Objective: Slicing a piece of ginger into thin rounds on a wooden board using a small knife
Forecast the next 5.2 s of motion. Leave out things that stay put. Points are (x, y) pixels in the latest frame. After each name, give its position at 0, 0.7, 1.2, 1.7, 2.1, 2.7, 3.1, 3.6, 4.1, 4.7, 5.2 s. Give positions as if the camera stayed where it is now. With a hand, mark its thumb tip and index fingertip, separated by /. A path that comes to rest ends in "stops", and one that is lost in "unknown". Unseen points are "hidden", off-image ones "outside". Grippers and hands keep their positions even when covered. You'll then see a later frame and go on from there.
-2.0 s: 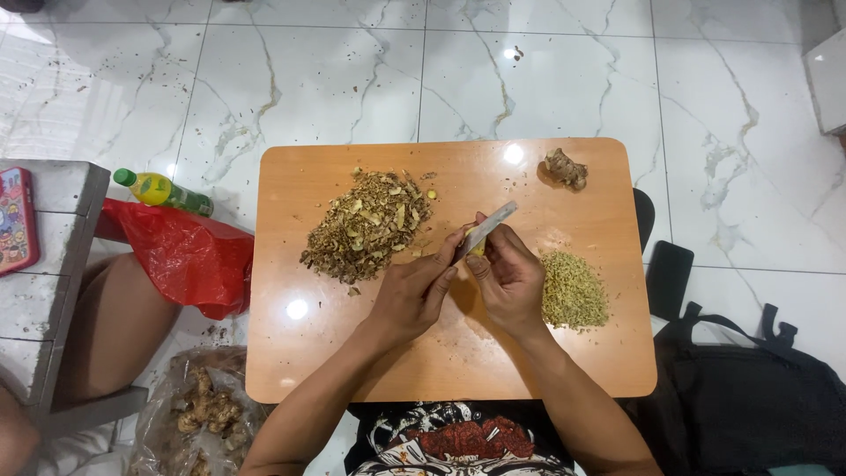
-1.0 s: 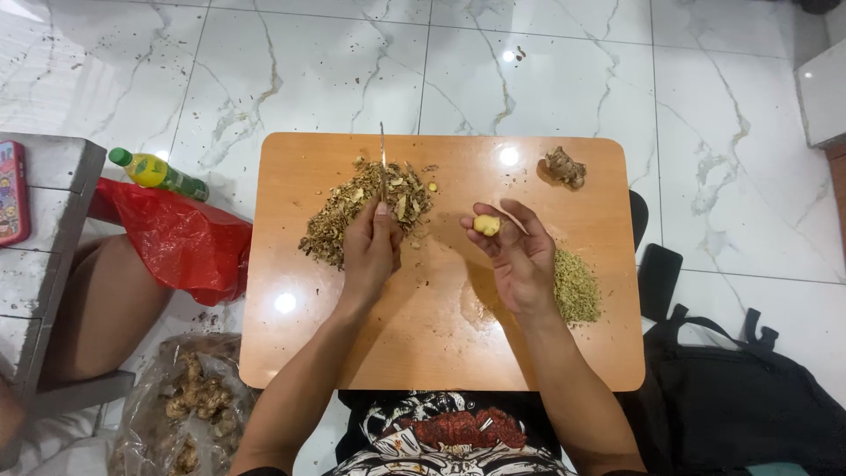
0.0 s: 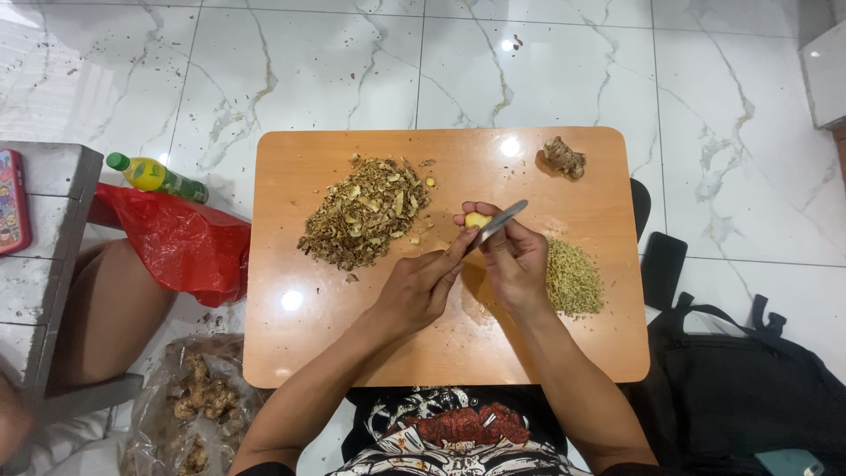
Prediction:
small knife with yellow handle: (478, 238) (465, 223) (467, 222) (466, 221) (450, 212) (417, 203) (440, 222) (466, 247) (468, 247) (463, 227) (459, 233)
peeled ginger piece: (477, 221) (474, 223) (470, 228) (469, 226) (465, 226) (483, 222) (491, 225) (482, 229) (475, 232) stops
left hand: (454, 266)/(473, 234) (445, 262)/(459, 227) (450, 262)/(461, 226) (451, 262)/(463, 226) (442, 258)/(443, 217) (421, 233)/(414, 204) (444, 248)/(449, 223) (450, 265)/(460, 232) (453, 267)/(465, 233) (443, 257)/(457, 232) (446, 255)/(452, 222)
right hand: (495, 227)/(481, 203) (493, 222)/(474, 215) (479, 227)/(473, 225) (474, 233)/(477, 229) (477, 228)/(477, 219) (514, 221)/(485, 215) (527, 220)/(489, 212) (502, 236)/(494, 229) (493, 246)/(484, 232) (475, 244)/(483, 236) (486, 225)/(477, 220)

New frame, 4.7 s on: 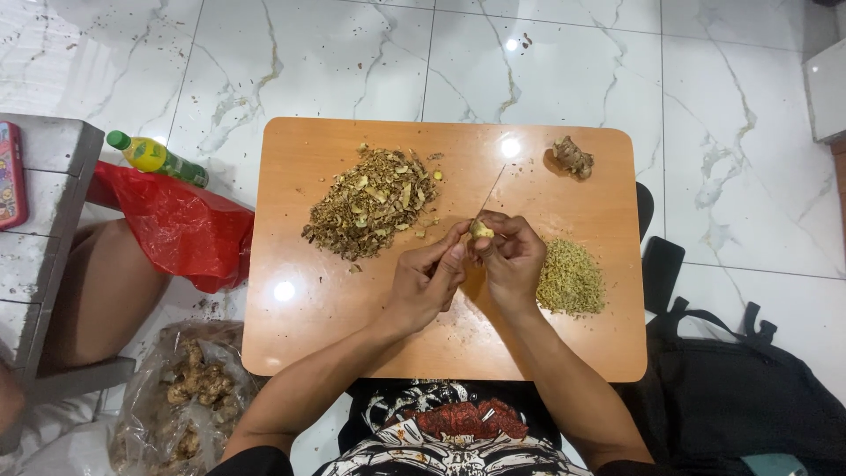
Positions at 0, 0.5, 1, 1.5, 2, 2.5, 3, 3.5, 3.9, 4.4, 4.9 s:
small knife with yellow handle: (476, 219) (471, 225) (481, 229) (484, 229) (477, 224) (467, 219) (454, 220) (385, 196) (389, 260) (379, 249) (398, 235)
peeled ginger piece: (481, 230) (479, 227) (483, 213) (484, 215) (476, 219) (475, 227) (466, 226) (518, 204) (577, 253) (572, 270) (581, 270)
left hand: (454, 249)/(470, 225) (458, 247)/(465, 214) (460, 253)/(472, 218) (460, 252)/(475, 215) (458, 252)/(467, 214) (457, 247)/(463, 220) (438, 232)/(455, 216) (373, 188)/(369, 158) (401, 287)/(395, 284) (370, 273)/(363, 272) (384, 264)/(381, 259)
right hand: (486, 237)/(493, 230) (497, 219)/(487, 214) (494, 218)/(484, 213) (495, 217)/(486, 224) (488, 221)/(479, 224) (472, 229)/(470, 215) (462, 226)/(459, 214) (534, 204)/(521, 194) (594, 250)/(578, 238) (587, 271)/(573, 259) (596, 270)/(581, 259)

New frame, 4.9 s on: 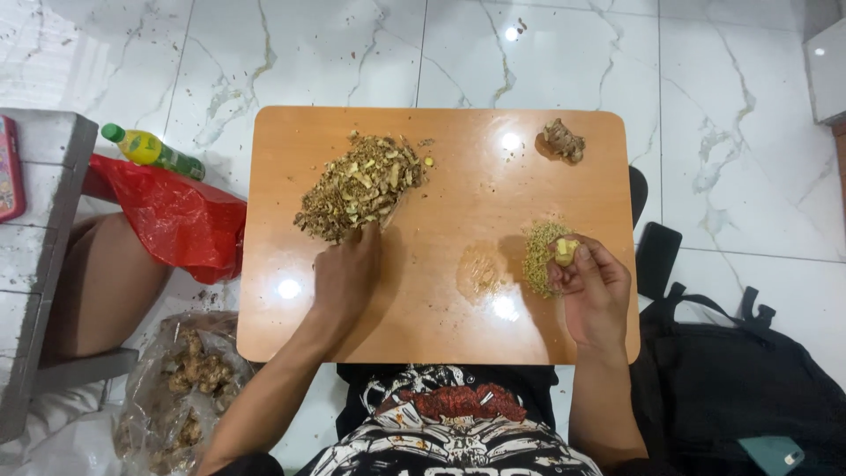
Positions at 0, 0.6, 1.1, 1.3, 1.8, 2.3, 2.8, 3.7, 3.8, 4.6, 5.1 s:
small knife with yellow handle: (386, 218) (456, 282) (461, 288) (467, 285) (426, 257) (419, 263) (352, 273) (278, 263) (272, 272) (309, 227) (294, 202)
peeled ginger piece: (566, 250) (588, 248) (593, 250) (590, 251) (586, 252) (580, 250) (555, 247) (448, 245) (449, 237) (425, 208) (409, 188)
left hand: (372, 247)/(369, 243) (459, 299)/(445, 311) (458, 306)/(452, 311) (456, 306)/(449, 314) (426, 277)/(422, 283) (418, 287)/(415, 289) (347, 290)/(346, 284) (284, 266)/(278, 263) (275, 271)/(269, 270) (307, 230)/(301, 226) (292, 222)/(276, 223)
right hand: (581, 249)/(566, 238) (603, 247)/(589, 237) (609, 250)/(595, 240) (604, 250)/(590, 240) (601, 251)/(585, 240) (596, 250)/(581, 239) (570, 246)/(556, 235) (456, 239)/(446, 234) (452, 228)/(441, 223) (364, 216)/(358, 208) (386, 201)/(385, 189)

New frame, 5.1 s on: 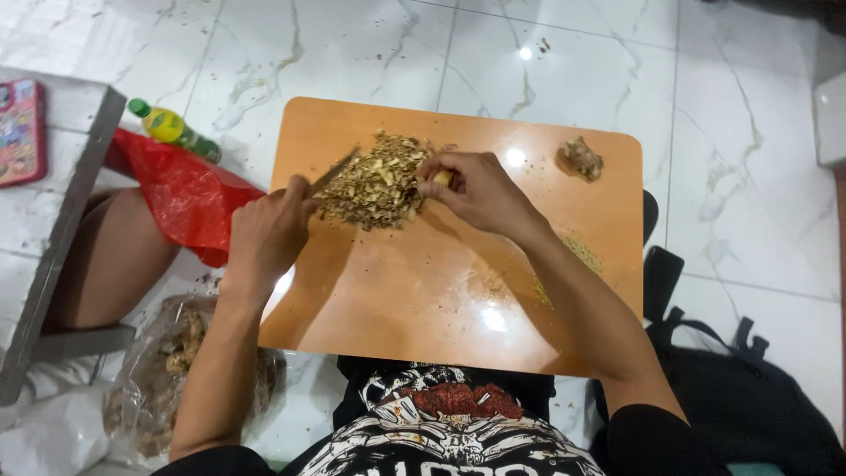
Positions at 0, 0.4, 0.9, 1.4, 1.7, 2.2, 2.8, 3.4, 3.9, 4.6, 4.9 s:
small knife with yellow handle: (321, 182) (380, 215) (439, 260) (441, 258) (437, 259) (434, 266) (449, 251) (434, 269) (434, 270) (435, 272) (449, 254)
peeled ginger piece: (443, 177) (469, 222) (471, 228) (467, 230) (467, 229) (468, 232) stops
left hand: (318, 203)/(301, 202) (390, 252)/(381, 196) (435, 288)/(420, 296) (439, 278)/(424, 285) (433, 280)/(420, 289) (434, 287)/(418, 296) (444, 275)/(431, 281) (431, 291)/(414, 302) (430, 293)/(415, 302) (429, 294)/(414, 302) (446, 276)/(431, 285)
right hand: (420, 189)/(419, 177) (457, 236)/(463, 222) (471, 238)/(473, 234) (466, 242)/(468, 239) (470, 238)/(469, 237) (474, 241)/(471, 238) stops

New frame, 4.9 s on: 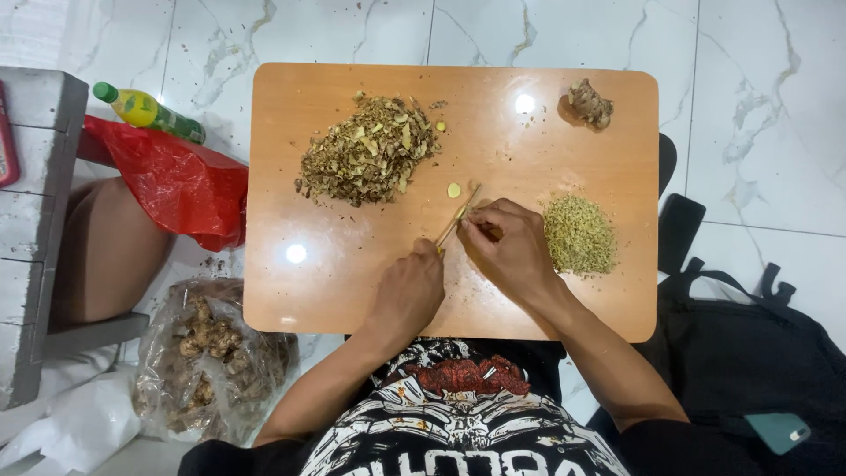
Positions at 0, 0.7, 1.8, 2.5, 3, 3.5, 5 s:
small knife with yellow handle: (446, 234) (434, 252) (440, 250) (436, 253) (456, 226) (443, 246) (449, 246)
left hand: (443, 258)/(429, 268) (434, 276)/(420, 287) (438, 280)/(419, 281) (438, 277)/(422, 289) (458, 251)/(441, 261) (445, 273)/(432, 281) (451, 275)/(435, 284)

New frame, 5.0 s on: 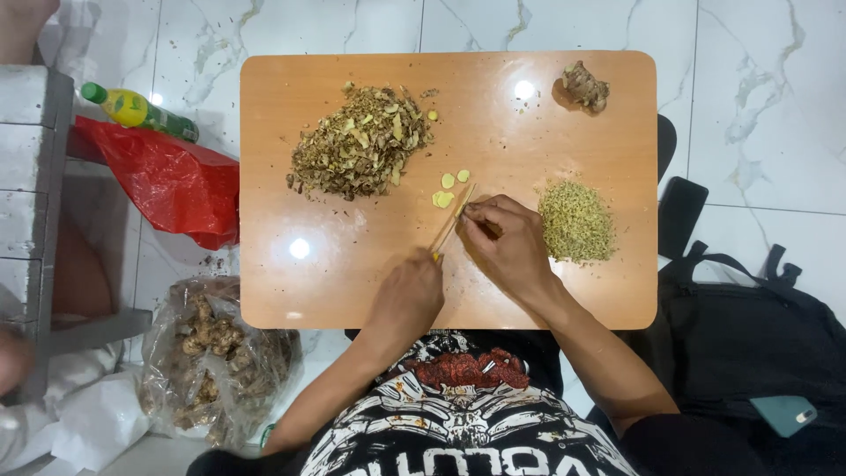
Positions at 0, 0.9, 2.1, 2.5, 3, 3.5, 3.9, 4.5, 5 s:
small knife with yellow handle: (443, 238) (437, 246) (452, 228) (432, 254) (439, 254) (445, 242) (438, 250) (438, 257) (454, 228)
left hand: (445, 268)/(431, 277) (436, 268)/(423, 279) (449, 250)/(437, 262) (432, 279)/(421, 292) (437, 279)/(424, 294) (448, 270)/(437, 284) (439, 276)/(431, 292) (439, 278)/(425, 295) (456, 251)/(444, 265)

